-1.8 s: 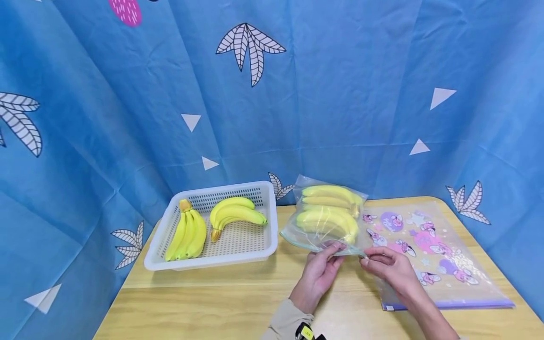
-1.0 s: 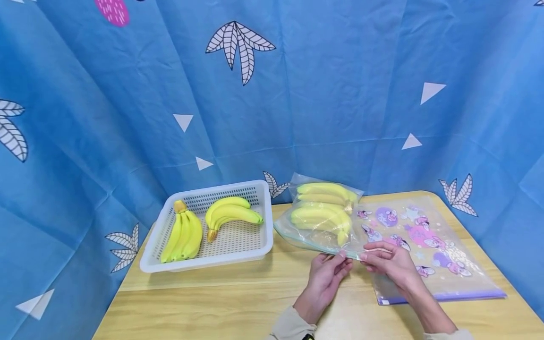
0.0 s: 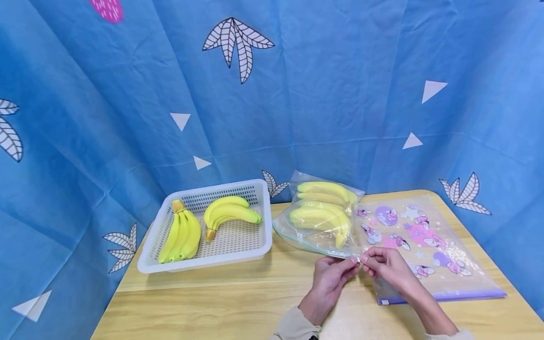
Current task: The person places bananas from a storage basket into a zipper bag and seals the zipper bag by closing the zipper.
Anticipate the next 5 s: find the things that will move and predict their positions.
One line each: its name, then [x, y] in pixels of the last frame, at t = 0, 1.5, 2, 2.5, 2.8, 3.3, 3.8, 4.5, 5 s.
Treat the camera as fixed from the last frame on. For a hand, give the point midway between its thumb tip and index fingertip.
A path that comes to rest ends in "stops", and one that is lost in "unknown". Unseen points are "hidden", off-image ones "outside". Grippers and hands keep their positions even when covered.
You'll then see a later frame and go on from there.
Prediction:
clear green-zipper bag of bananas: [320, 215] [340, 215] [343, 215] [346, 214] [347, 213] [346, 214] stops
left hand: [353, 260] [320, 247] [312, 244] [308, 239] [303, 236] [301, 236] [305, 239] stops
right hand: [358, 261] [398, 246] [403, 244] [408, 242] [409, 241] [409, 241] [407, 244] [409, 244] [403, 248]

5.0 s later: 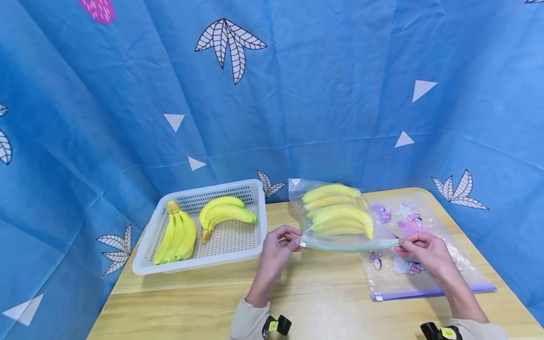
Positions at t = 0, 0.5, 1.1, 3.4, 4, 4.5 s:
clear green-zipper bag of bananas: [338, 216] [336, 220] [333, 223] [279, 200] stops
purple-zipper bag with cartoon print: [418, 244] [418, 244] [418, 245] hidden [360, 220] [344, 221]
left hand: [298, 240] [295, 248] [297, 247] [316, 242] [314, 227] [309, 226]
right hand: [397, 245] [401, 254] [423, 291] unknown

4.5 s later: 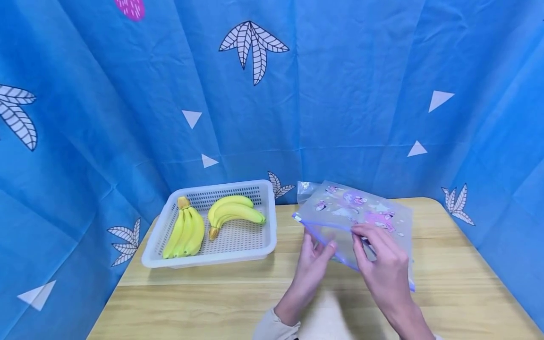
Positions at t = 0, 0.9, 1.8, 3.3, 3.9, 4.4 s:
purple-zipper bag with cartoon print: [359, 224] [350, 228] [358, 212] [351, 215] [381, 204] [368, 205]
left hand: [321, 228] [302, 230] [305, 225] [331, 223] [333, 223] [337, 213]
right hand: [351, 233] [357, 247] [394, 215] [385, 227] [434, 218] [395, 203]

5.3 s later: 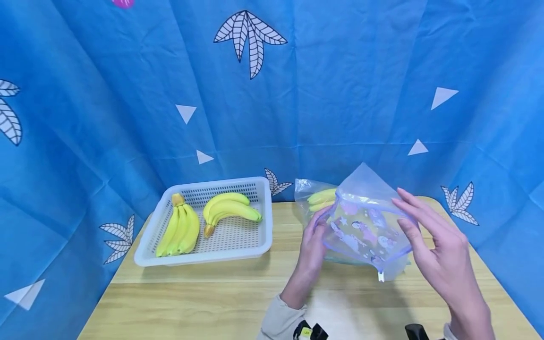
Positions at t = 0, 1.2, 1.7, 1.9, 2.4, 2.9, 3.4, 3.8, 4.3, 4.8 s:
purple-zipper bag with cartoon print: [367, 220] [366, 219] [374, 209] [375, 206] [370, 208] [369, 207] [370, 204] stops
left hand: [326, 213] [329, 204] [329, 204] [329, 203] [322, 205] [268, 199] [217, 177] [194, 177] [181, 195] [180, 201]
right hand: [397, 209] [387, 206] [395, 169] [384, 160] [378, 164] [376, 165] [373, 165] [375, 167] [381, 170] [383, 169]

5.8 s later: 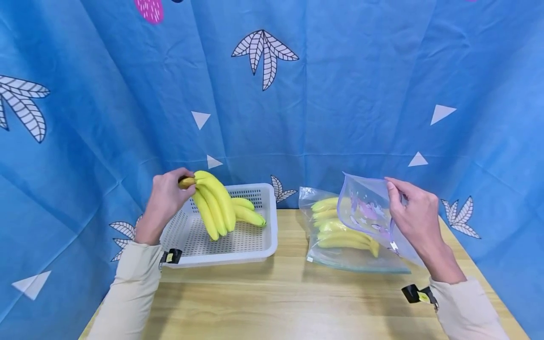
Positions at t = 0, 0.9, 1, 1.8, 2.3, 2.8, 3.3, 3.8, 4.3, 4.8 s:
purple-zipper bag with cartoon print: [377, 213] [373, 212] [375, 213] [379, 218] [380, 213] [377, 213] [377, 227] stops
yellow banana bunch: [213, 203] [307, 188] [318, 188] [356, 207] [360, 212] [360, 213] [364, 218] [365, 220] [370, 220] [368, 214]
left hand: [188, 181] [273, 176] [283, 176] [330, 195] [337, 202] [337, 200] [348, 209] [349, 207] [354, 210] [345, 218]
right hand: [386, 182] [381, 183] [381, 183] [377, 185] [370, 191] [376, 199] [379, 199] [371, 203] [371, 201] [379, 194]

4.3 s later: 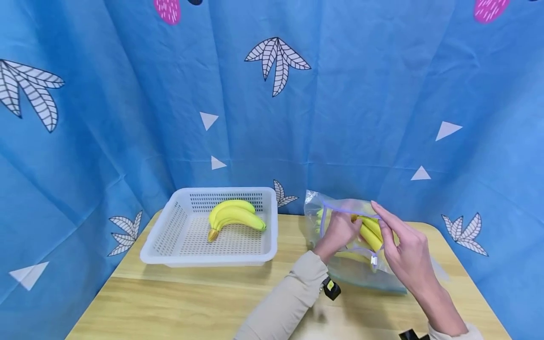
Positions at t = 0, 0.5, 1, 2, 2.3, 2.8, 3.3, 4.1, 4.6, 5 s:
yellow banana bunch: [371, 232] [371, 227] [370, 224] [374, 225] [373, 225] [373, 224] [373, 224] [375, 221] stops
yellow banana bunch: [235, 215] [235, 215] [235, 215] [235, 215] [246, 213] [248, 211] [260, 205] [324, 186] [348, 210] [362, 229]
left hand: [356, 221] [347, 228] [295, 208] [218, 210] [217, 220] [216, 208] [228, 193] [274, 190] [297, 218] [322, 235]
right hand: [375, 214] [384, 207] [386, 204] [386, 203] [386, 203] [386, 203] [387, 202] [388, 201] [386, 201] [382, 203]

